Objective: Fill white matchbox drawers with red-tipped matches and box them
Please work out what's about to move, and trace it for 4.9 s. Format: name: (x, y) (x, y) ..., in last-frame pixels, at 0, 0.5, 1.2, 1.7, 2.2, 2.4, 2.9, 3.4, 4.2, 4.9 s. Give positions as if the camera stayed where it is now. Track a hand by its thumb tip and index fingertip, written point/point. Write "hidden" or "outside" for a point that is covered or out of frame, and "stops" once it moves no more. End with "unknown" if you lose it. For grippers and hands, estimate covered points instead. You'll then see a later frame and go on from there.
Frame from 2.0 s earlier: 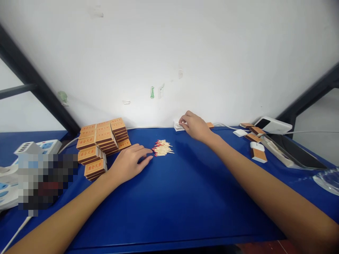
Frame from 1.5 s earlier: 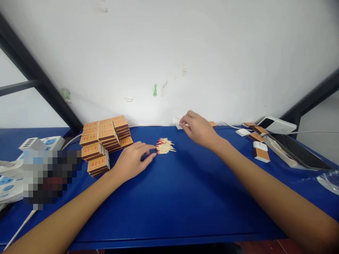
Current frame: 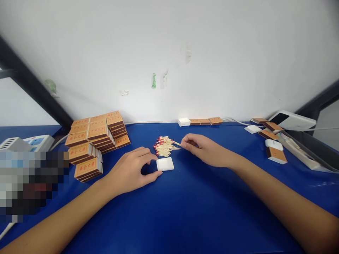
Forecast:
white matchbox drawer: (165, 164) (166, 166) (167, 168) (168, 170) (169, 173) (169, 173) (168, 172) (166, 166) (168, 169) (170, 178)
red-tipped match: (176, 144) (164, 161) (166, 169) (168, 173) (170, 178) (170, 178) (170, 178) (170, 178) (170, 178) hidden
red-tipped match: hidden hidden hidden hidden hidden hidden (176, 149) (177, 154) (169, 163) hidden
left hand: (160, 171)/(158, 162) (160, 173)/(159, 164) (161, 173)/(160, 165) (163, 175)/(162, 167) (163, 178)/(162, 170) (163, 180)/(161, 171) (163, 179)/(160, 170) (160, 173)/(158, 165) (162, 176)/(159, 169) (163, 185)/(161, 177)
right hand: (181, 143)/(184, 149) (167, 162)/(174, 168) (169, 170)/(169, 171) (169, 171)/(172, 173) (174, 156)/(174, 157) (177, 153)/(176, 152) (183, 148)/(183, 150) (184, 151)/(186, 156) (174, 160)/(175, 163) (166, 157)/(170, 161)

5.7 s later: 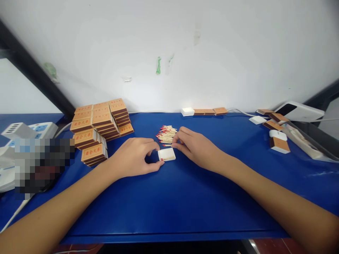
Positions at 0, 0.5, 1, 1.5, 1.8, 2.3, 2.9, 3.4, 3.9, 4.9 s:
red-tipped match: hidden hidden hidden (164, 143) (166, 144) (164, 154) hidden hidden hidden hidden
right hand: (174, 144)/(175, 147) (170, 143)/(168, 145) (170, 143)/(170, 146) (169, 143)/(169, 144) (170, 143)/(172, 145) (169, 150)/(170, 153) (172, 141)/(170, 143) (172, 143)/(172, 144) (174, 142)/(176, 144) (166, 144)/(167, 145)

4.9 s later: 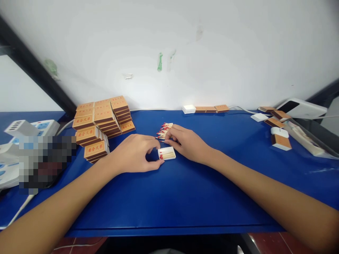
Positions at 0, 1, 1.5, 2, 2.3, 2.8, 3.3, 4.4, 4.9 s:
red-tipped match: hidden (164, 141) (167, 142) (165, 151) hidden hidden hidden hidden hidden
red-tipped match: hidden hidden hidden hidden (162, 140) (162, 143) (163, 142) (164, 150) hidden
right hand: (168, 141)/(168, 142) (170, 142)/(172, 143) (173, 141)/(175, 143) (169, 149)/(171, 152) (167, 141)/(165, 140) (168, 139)/(168, 141) (168, 138)/(167, 141) (169, 147)/(171, 149) (173, 138)/(173, 140)

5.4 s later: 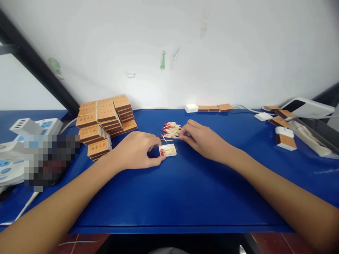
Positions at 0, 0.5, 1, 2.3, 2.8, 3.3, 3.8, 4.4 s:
red-tipped match: (175, 138) (169, 149) (168, 148) hidden hidden hidden hidden hidden
red-tipped match: hidden hidden hidden (166, 139) (164, 139) (164, 138) (168, 137) (166, 149)
right hand: (181, 137)/(182, 138) (174, 148)/(176, 150) (173, 145)/(175, 148) (172, 143)/(175, 146) (168, 139)/(173, 141) (168, 139)/(166, 139) (171, 138)/(175, 140) (172, 146)/(174, 149)

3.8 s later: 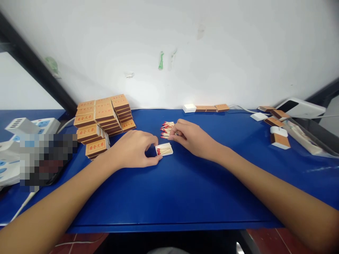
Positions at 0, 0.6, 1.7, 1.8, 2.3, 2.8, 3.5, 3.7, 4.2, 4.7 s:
red-tipped match: (166, 137) (164, 148) hidden hidden hidden hidden hidden hidden hidden hidden
red-tipped match: hidden hidden (165, 138) (165, 138) (165, 138) (164, 138) (166, 138) (166, 139) (163, 146) (163, 147)
right hand: (169, 138)/(173, 140) (169, 146)/(172, 148) (169, 138)/(166, 138) (169, 137)/(166, 138) (170, 137)/(165, 136) (168, 138)/(164, 137) (170, 137)/(172, 139) (169, 138)/(171, 140) (168, 145)/(168, 147) (169, 145)/(169, 148)

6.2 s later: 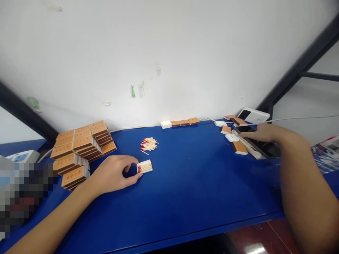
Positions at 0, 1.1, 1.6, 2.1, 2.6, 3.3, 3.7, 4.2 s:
red-tipped match: (145, 152) (145, 152) (144, 153) (146, 153) (147, 155) (150, 155) (146, 164) hidden
right hand: (235, 132)/(251, 134) (214, 126)/(219, 124) (147, 154)/(151, 156) (150, 153)/(150, 154) (149, 154)/(151, 155) (151, 155)/(153, 156) (147, 162)/(148, 163) (151, 152)/(152, 152)

